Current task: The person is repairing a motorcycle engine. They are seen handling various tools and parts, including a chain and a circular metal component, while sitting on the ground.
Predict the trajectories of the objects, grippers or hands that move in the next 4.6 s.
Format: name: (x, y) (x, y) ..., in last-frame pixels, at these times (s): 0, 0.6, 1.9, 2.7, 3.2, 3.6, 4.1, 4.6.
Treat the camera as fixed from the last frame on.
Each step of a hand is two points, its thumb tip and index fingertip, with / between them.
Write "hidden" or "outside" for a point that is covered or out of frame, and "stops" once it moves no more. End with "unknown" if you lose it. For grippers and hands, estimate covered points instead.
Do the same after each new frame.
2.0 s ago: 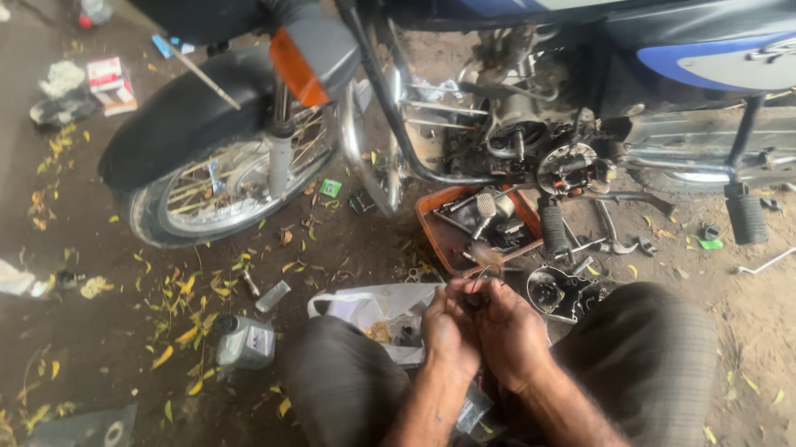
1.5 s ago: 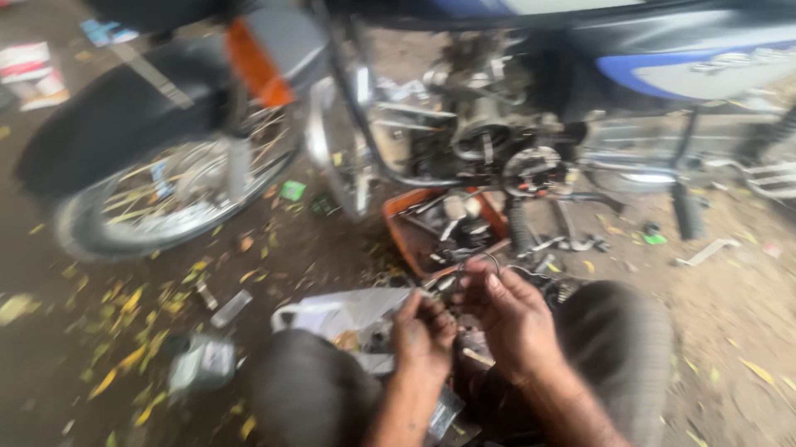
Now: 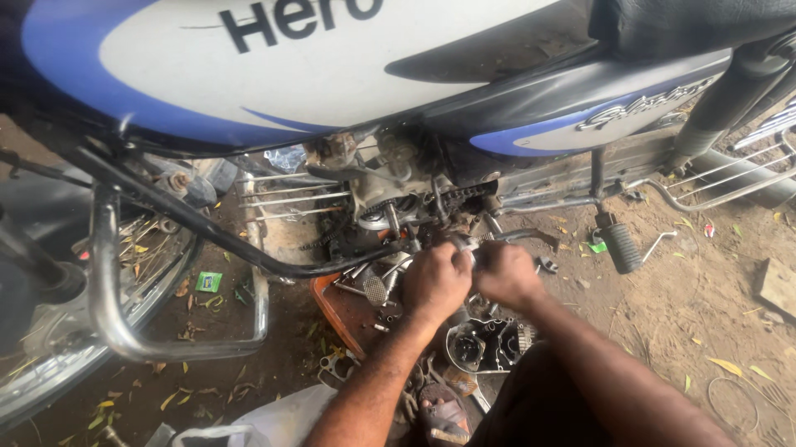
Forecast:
round metal stator plate: (463, 252) (465, 262) (463, 256) (432, 251) stops
thin black rubber O-ring: hidden hidden hidden hidden (456, 273) (447, 268) (437, 262) hidden
left hand: (457, 252)/(451, 258) (456, 228)/(451, 233) (428, 257)/(425, 250) (415, 246)/(415, 240) (456, 286)/(460, 281) (414, 277)/(415, 274) (419, 284)/(407, 284) (416, 270)/(416, 269)
right hand: (468, 280)/(482, 270) (494, 288)/(477, 263) (515, 260)/(506, 258) (525, 268)/(512, 262) (468, 287)/(456, 270) (488, 259)/(482, 261) (484, 258)/(490, 257) (438, 233)/(439, 228)

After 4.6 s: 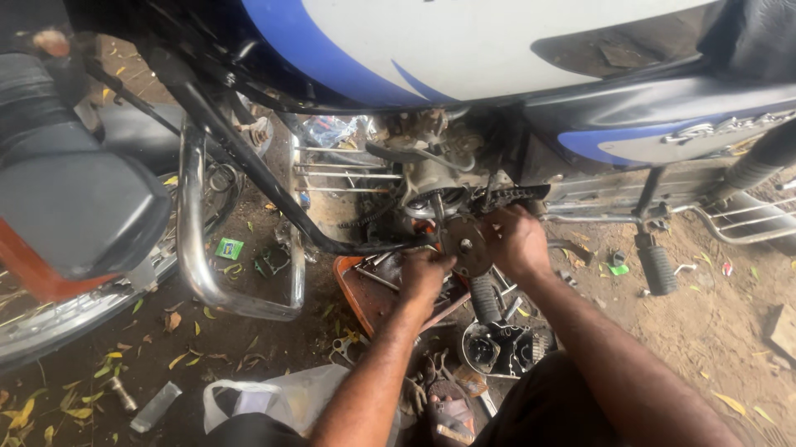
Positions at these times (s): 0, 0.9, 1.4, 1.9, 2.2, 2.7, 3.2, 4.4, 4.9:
round metal stator plate: (466, 245) (497, 250) (495, 258) (490, 257) (482, 254) (476, 253) (482, 254) stops
thin black rubber O-ring: hidden hidden (491, 257) (489, 262) (486, 262) (483, 262) (492, 272) stops
left hand: (454, 260)/(453, 259) (447, 239)/(457, 255) (455, 256)/(463, 266) (468, 282)/(476, 285) (471, 283)/(476, 291) (467, 285)/(460, 292) (469, 287)/(459, 290) (471, 277)/(473, 276) (474, 284)/(476, 289)
right hand: (485, 226)/(486, 220) (509, 239)/(515, 220) (516, 232)/(514, 232) (509, 230)/(506, 231) (505, 239)/(505, 232) (517, 244)/(513, 247) (520, 263)/(519, 268) (516, 271)/(515, 267) (520, 265)/(518, 267)

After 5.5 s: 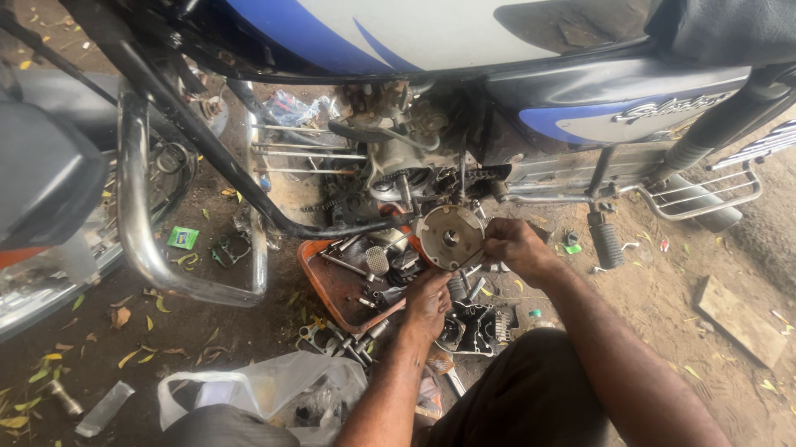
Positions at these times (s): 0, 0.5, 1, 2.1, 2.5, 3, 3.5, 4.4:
round metal stator plate: (450, 237) (449, 237) (448, 238) (431, 225) (431, 225) (431, 225) (431, 225) (440, 227)
thin black rubber O-ring: (464, 261) (466, 259) (465, 265) (480, 263) (453, 247) (437, 227) (435, 215) hidden
left hand: (449, 271)/(453, 273) (447, 272)/(450, 275) (450, 266)/(444, 282) (467, 260)/(470, 245) (418, 238)/(422, 245) (409, 216)/(410, 217) (414, 223)/(416, 228) (420, 216)/(428, 226)
right hand: (488, 244)/(485, 248) (489, 246)/(484, 246) (485, 253)/(481, 247) (475, 234)/(468, 238) (486, 232)/(483, 238) (466, 202)/(470, 201) (465, 207)/(469, 210) (473, 208)/(485, 201)

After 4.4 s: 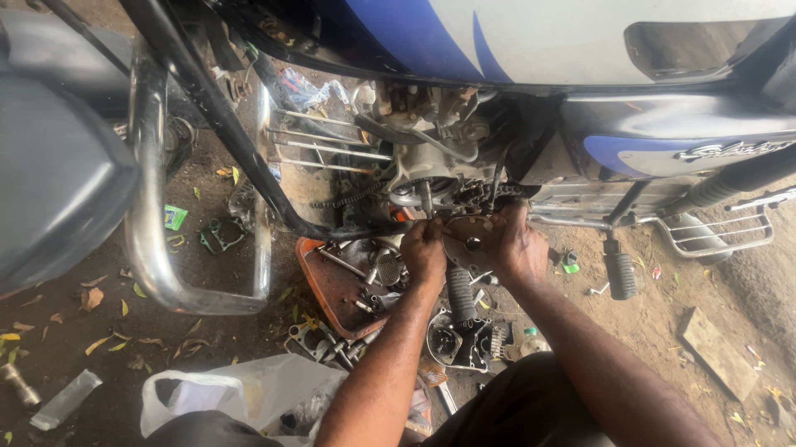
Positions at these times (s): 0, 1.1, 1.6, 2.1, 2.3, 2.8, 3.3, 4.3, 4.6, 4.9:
round metal stator plate: (473, 242) (496, 242) (493, 244) (484, 244) (481, 243) (488, 252) (496, 256) (502, 267) stops
thin black rubber O-ring: hidden (488, 254) hidden hidden hidden (478, 271) (484, 273) (487, 288) hidden hidden
left hand: (438, 221)/(445, 232) (456, 247)/(450, 247) (455, 255)/(451, 255) (450, 250)/(450, 249) (448, 249)/(448, 251) (449, 258)/(450, 259) (457, 265)/(452, 265) (458, 290)/(458, 287) stops
right hand: (497, 220)/(510, 214) (526, 249)/(525, 243) (521, 255)/(521, 251) (509, 266)/(505, 261) (502, 269)/(502, 262) (505, 280)/(503, 269) (512, 274)/(507, 260) (520, 281)/(519, 273) stops

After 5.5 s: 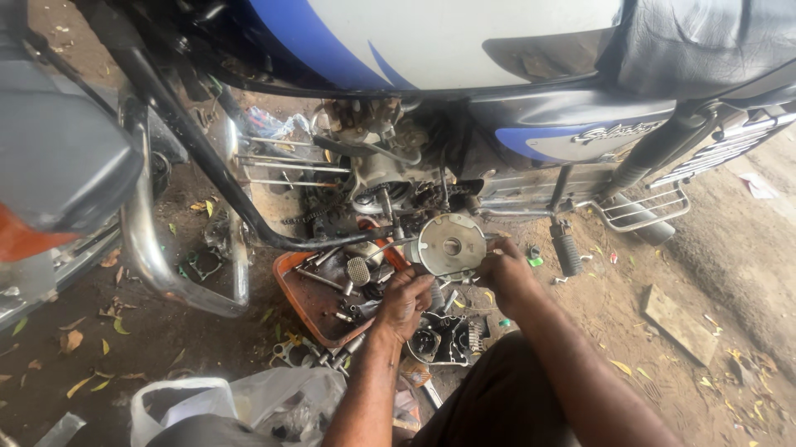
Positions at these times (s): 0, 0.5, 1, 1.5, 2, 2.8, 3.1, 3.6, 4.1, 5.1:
round metal stator plate: (451, 246) (449, 243) (449, 245) (447, 240) (450, 235) (441, 239) (437, 243) (427, 234) (414, 236) (423, 227)
left hand: (433, 277)/(433, 278) (425, 273)/(420, 276) (426, 275)/(426, 273) (425, 272)/(428, 271) (431, 269)/(433, 266) (415, 268)/(406, 276) (413, 272)/(415, 275) (387, 263)/(412, 258) (385, 261)/(419, 262) (414, 232)/(412, 235)
right hand: (483, 267)/(486, 246) (478, 273)/(472, 265) (474, 275)/(469, 276) (469, 281)/(468, 277) (458, 265)/(477, 272) (471, 259)/(472, 252) (468, 250)/(465, 241) (461, 253)/(463, 241) (407, 295)/(402, 282) (439, 240)/(445, 225)

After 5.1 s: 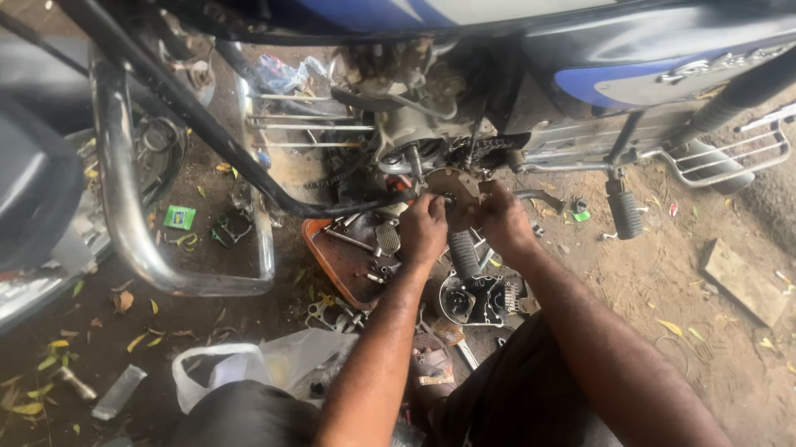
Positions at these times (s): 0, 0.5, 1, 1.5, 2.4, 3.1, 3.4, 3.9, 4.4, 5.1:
round metal stator plate: (453, 196) (477, 211) (485, 214) (476, 212) (465, 212) (464, 207) (467, 206) (468, 207) (473, 203) (469, 209)
left hand: (442, 201)/(440, 203) (472, 208)/(472, 205) (443, 194)/(424, 200) (470, 216)/(447, 204) (463, 217)/(424, 194) (463, 213)/(422, 189) (464, 215)/(425, 188) (463, 218)/(424, 187) (453, 210)/(426, 185) (464, 214)/(424, 183)
right hand: (470, 211)/(477, 193) (499, 207)/(494, 200) (512, 205)/(501, 198) (491, 214)/(498, 185) (477, 212)/(481, 201) (475, 207)/(486, 193) (476, 212)/(482, 187) (469, 216)/(485, 191) (470, 219)/(490, 193) (471, 205)/(482, 193)

